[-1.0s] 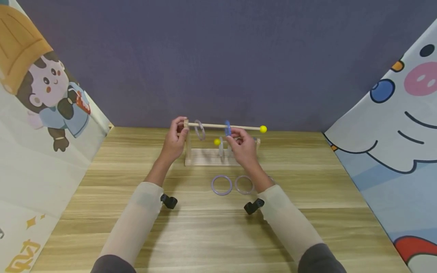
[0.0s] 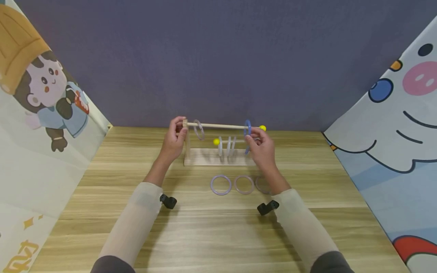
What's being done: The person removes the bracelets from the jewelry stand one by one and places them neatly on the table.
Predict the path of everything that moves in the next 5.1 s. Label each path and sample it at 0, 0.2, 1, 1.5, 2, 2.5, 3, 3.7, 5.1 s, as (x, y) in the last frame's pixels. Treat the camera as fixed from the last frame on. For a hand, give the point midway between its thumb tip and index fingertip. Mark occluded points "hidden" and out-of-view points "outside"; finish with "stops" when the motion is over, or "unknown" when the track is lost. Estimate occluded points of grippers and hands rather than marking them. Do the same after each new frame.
blue bracelet: (248, 128) (251, 129) (263, 128) (270, 131) (273, 137) (274, 146) (277, 160) (279, 173) (284, 181)
right hand: (249, 133) (253, 133) (265, 133) (271, 137) (274, 142) (277, 152) (280, 165) (284, 178) (284, 190)

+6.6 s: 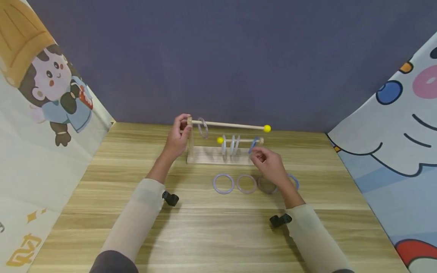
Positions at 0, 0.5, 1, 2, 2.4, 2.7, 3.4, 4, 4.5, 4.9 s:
translucent gray-mauve bracelet: (203, 127) (203, 127) (203, 127) (203, 127) (205, 127) (205, 127) (209, 127) (220, 126) (230, 127) (241, 126)
right hand: (254, 155) (240, 147) (228, 141) (208, 133) (207, 133) (207, 133) (209, 133) (221, 132) (232, 132) (242, 132)

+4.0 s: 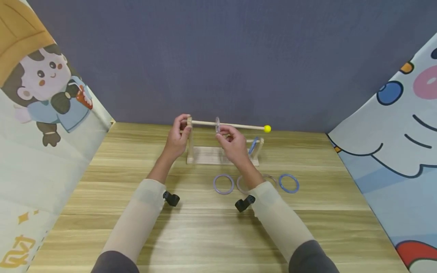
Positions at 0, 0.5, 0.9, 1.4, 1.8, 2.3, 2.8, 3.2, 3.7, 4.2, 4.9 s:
translucent gray-mauve bracelet: (218, 126) (228, 127) (239, 126) (252, 126) (261, 125) (273, 127) (281, 136) (292, 146) (297, 158) (303, 171) (307, 181)
right hand: (219, 132) (230, 132) (241, 132) (252, 132) (262, 131) (274, 133) (284, 141) (294, 152) (301, 165) (306, 177) (308, 187)

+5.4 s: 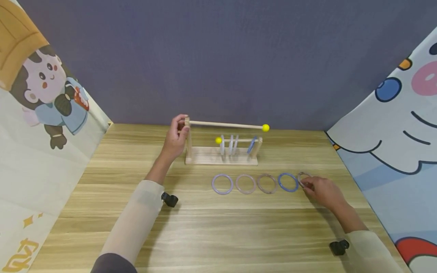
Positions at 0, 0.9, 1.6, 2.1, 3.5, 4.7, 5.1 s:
right hand: (306, 188) (305, 183) (284, 164) (268, 156) (230, 150) (220, 149) (221, 147)

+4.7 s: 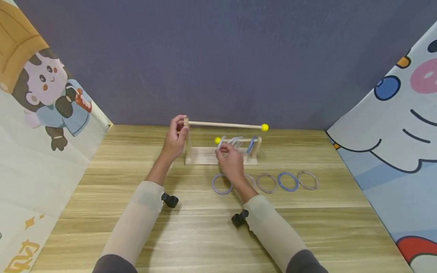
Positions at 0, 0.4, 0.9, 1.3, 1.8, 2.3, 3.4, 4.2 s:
white bracelet: (221, 144) (221, 144) (219, 143) (216, 143) (213, 149) (207, 169) (201, 209) (201, 214)
right hand: (219, 149) (220, 147) (218, 147) (216, 148) (214, 157) (208, 173) (205, 219) (206, 225)

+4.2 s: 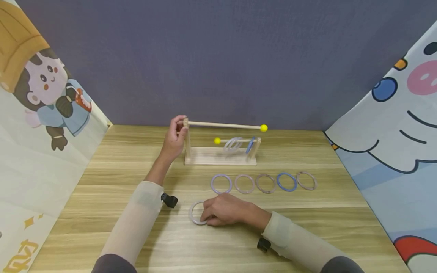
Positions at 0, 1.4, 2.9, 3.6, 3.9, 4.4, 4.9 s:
right hand: (205, 225) (204, 210) (223, 155) (225, 153) stops

